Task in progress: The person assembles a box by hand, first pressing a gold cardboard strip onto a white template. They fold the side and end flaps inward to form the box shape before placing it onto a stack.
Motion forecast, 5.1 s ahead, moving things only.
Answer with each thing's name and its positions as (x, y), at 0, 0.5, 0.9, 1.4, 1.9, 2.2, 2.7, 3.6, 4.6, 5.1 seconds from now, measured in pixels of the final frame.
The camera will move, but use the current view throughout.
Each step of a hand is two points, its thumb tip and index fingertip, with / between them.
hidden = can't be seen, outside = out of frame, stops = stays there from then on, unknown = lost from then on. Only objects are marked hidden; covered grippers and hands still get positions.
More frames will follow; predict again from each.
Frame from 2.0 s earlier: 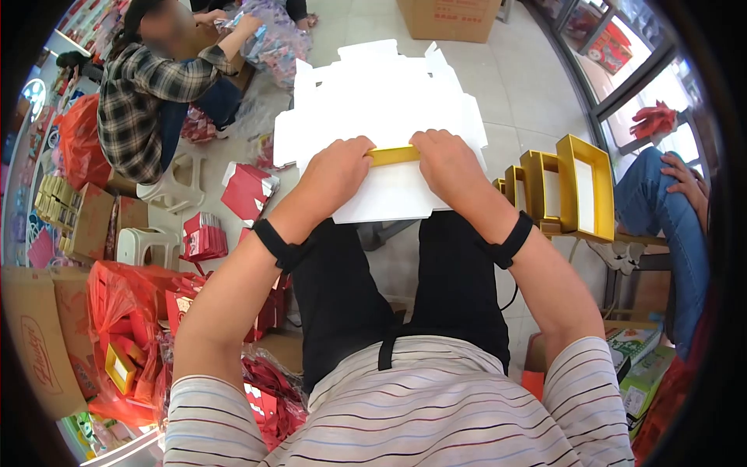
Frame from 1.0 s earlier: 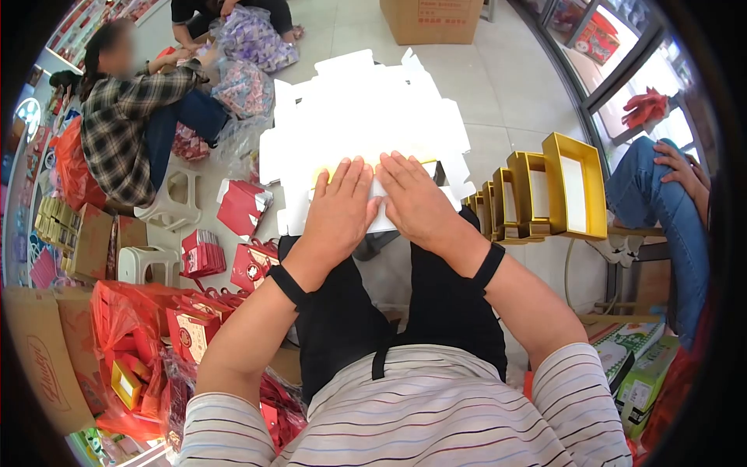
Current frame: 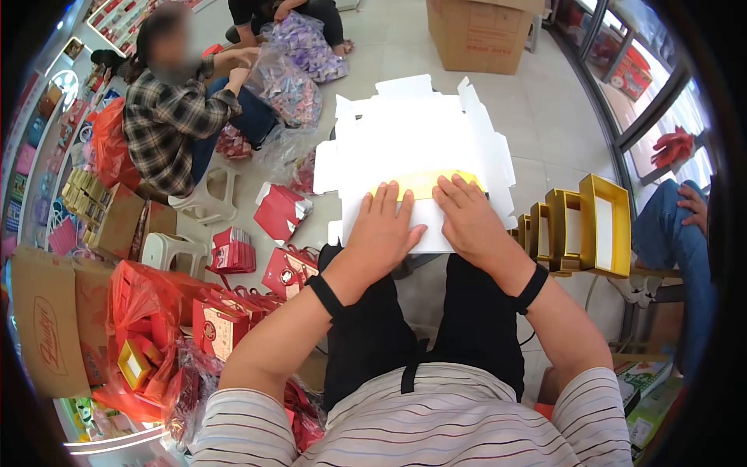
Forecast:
gold and white cardboard box (folded from template): (418, 158) (417, 158) (420, 155) (411, 158) (412, 185) (407, 194) (412, 201) (415, 218) (402, 217) (412, 195)
left hand: (418, 228)/(407, 192) (409, 231)/(391, 196) (353, 202)/(335, 173) (404, 208)/(393, 183) (388, 256)/(394, 247) (386, 261)/(385, 247) (366, 248)/(375, 230) (379, 276)/(390, 249) (383, 285)/(382, 260) (394, 243)/(382, 238)
right hand: (449, 219)/(439, 190) (452, 222)/(444, 192) (515, 167)/(510, 145) (477, 177)/(481, 182) (496, 197)/(489, 199) (473, 227)/(476, 210) (477, 231)/(475, 216) (472, 269)/(458, 237) (451, 244)/(460, 245) (445, 228)/(455, 227)

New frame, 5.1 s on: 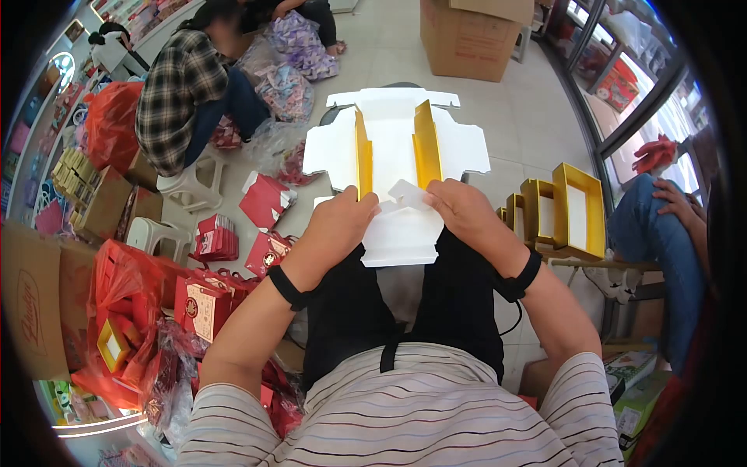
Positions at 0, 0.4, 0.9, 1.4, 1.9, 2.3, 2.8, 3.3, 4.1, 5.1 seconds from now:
gold and white cardboard box (folded from template): (394, 169) (404, 154) (406, 148) (406, 146) (406, 150) (409, 148) (416, 154) (417, 151) (419, 148) (412, 148)
left hand: (376, 213)/(366, 209) (385, 197)/(377, 190) (398, 188)/(398, 182) (401, 191)/(401, 186) (372, 228)/(372, 201) (371, 208)/(381, 187) (382, 210)/(407, 194) (392, 198)/(401, 177) (393, 187)/(386, 158) (392, 196)/(392, 189)
right hand: (424, 199)/(434, 200) (426, 189)/(437, 188) (431, 190)/(436, 188) (434, 192)/(440, 190) (435, 189)/(442, 192) (439, 189)/(445, 191) (441, 205)/(442, 203) (432, 202)/(436, 196) (430, 190)/(441, 193) (433, 206)/(440, 195)

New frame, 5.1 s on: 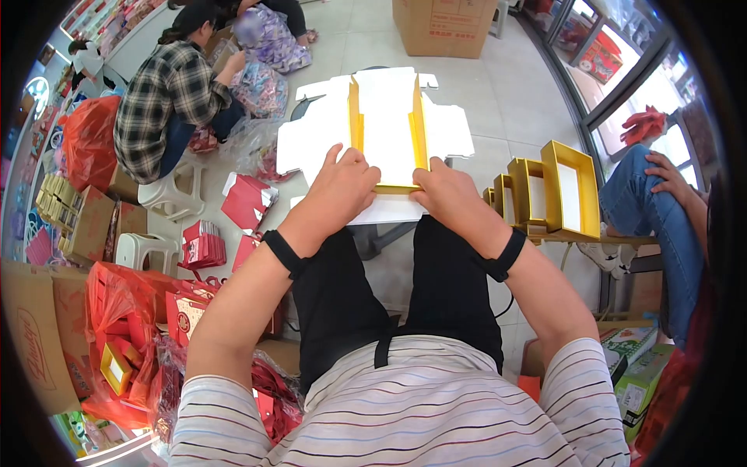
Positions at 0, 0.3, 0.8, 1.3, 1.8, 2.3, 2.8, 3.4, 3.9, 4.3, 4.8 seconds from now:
gold and white cardboard box (folded from template): (388, 138) (386, 138) (387, 142) (375, 183) (369, 177) (361, 152) (361, 149) stops
left hand: (370, 191)/(369, 183) (370, 193)/(368, 183) (397, 180)/(385, 168) (322, 171)/(336, 155) (342, 231)/(349, 203) (338, 194)/(334, 190) (340, 190)/(336, 187) (351, 185)/(352, 174) (354, 184)/(357, 177) (320, 221)/(322, 193) (325, 221)/(333, 205)
right hand: (415, 197)/(421, 185) (413, 197)/(420, 187) (377, 230)/(383, 206) (449, 166)/(434, 143) (419, 207)/(411, 194) (399, 183)/(409, 183) (394, 183)/(402, 182) (390, 179)/(400, 179) (397, 185)/(396, 175) (394, 181)/(402, 181) (392, 179)/(402, 180)

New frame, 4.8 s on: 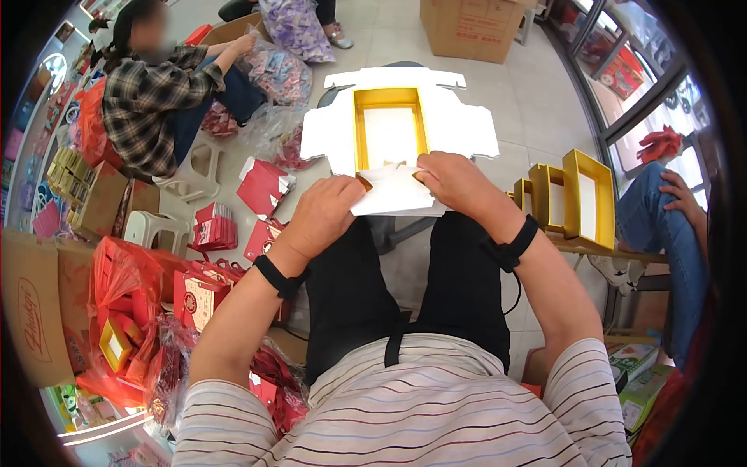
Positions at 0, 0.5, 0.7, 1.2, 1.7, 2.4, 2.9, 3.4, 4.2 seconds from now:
gold and white cardboard box (folded from template): (391, 135) (399, 136) (401, 140) (408, 138) (408, 140) (409, 131) (408, 131) (407, 137) (406, 137)
left hand: (347, 209)/(358, 193) (368, 195)/(390, 160) (369, 194)/(387, 162) (375, 188)/(402, 169) (367, 191)/(404, 175) (386, 173)/(379, 139) (385, 183)/(391, 164) (383, 187)/(386, 175) (372, 184)/(372, 169)
right hand: (418, 173)/(427, 175) (427, 179)/(434, 178) (434, 199)/(435, 187) (431, 191)/(433, 183) (435, 192)/(429, 181) (423, 175)/(432, 167) (424, 187)/(434, 167) (430, 193)/(438, 182) (423, 191)/(434, 180)

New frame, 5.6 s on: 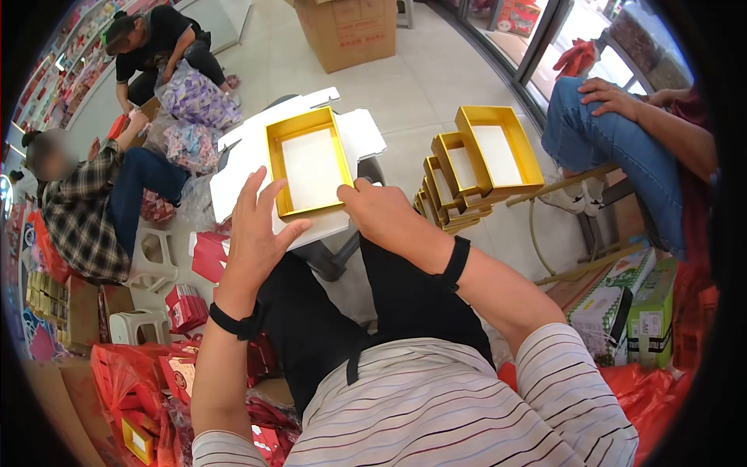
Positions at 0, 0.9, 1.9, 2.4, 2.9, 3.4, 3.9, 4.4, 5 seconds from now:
gold and white cardboard box (folded from template): (310, 163) (515, 131) (491, 246) (473, 252) (526, 242) (526, 242) (526, 242) hidden hidden
gold box with white base: (498, 149) (498, 149) (498, 149) (498, 149) (498, 149) (532, 166) (501, 272) (465, 259) (512, 242)
gold box with white base: (458, 165) (458, 165) (458, 165) (458, 165) (458, 165) (458, 165) (458, 165) (458, 165) (506, 167)
left hand: (301, 219)/(278, 181) (292, 215)/(275, 191) (290, 216)/(275, 191) (291, 212)/(273, 190) (447, 213)/(459, 174) (509, 232)/(522, 220) (488, 292)/(502, 273) (481, 212)/(500, 192) (475, 203)/(488, 194)
right hand: (351, 207)/(351, 201) (525, 213)/(528, 203) (479, 273)/(480, 277) (454, 275)/(458, 274) (549, 204)/(536, 200) (563, 204)/(554, 190) (520, 289)/(516, 282) (478, 271)/(474, 269) (529, 231)/(518, 230)

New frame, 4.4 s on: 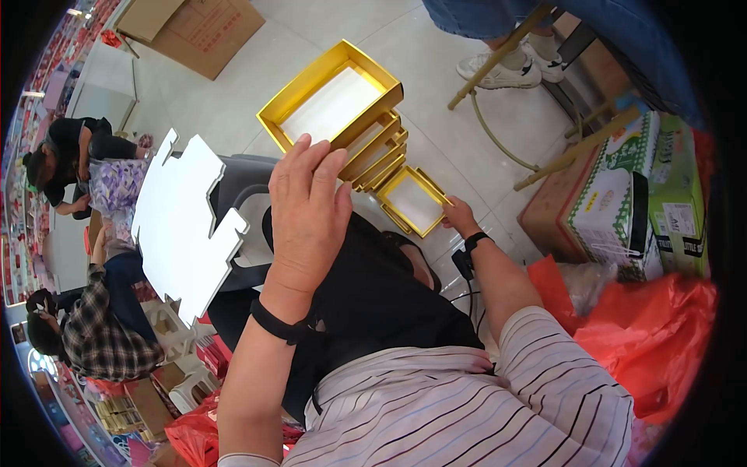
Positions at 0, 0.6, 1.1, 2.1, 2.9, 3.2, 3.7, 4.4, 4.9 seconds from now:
gold box with white base: (330, 102) (345, 102) (453, 161) (390, 207) (390, 207) hidden hidden hidden hidden
gold box with white base: (371, 142) (371, 142) (371, 142) (336, 121) (439, 208) (414, 207) (411, 205) hidden hidden
gold box with white base: (309, 160) (309, 160) (309, 160) (309, 160) (309, 160) (309, 160) (342, 127) (429, 191) (411, 206)
left hand: (339, 186)/(342, 150) (332, 175)/(338, 155) (402, 214)/(403, 169) (342, 178)/(342, 160) (360, 194)/(351, 154) (347, 190)/(338, 157) (336, 182)/(335, 165) (393, 233)/(393, 204) (344, 229)/(339, 203)
right hand: (442, 202)/(439, 200) (462, 147)/(451, 148) (491, 156)/(485, 140) (434, 182)/(444, 169) (469, 202)/(466, 198) (442, 201)/(440, 197) (443, 191)/(446, 182) (470, 175)/(465, 163) (446, 190)/(442, 180)

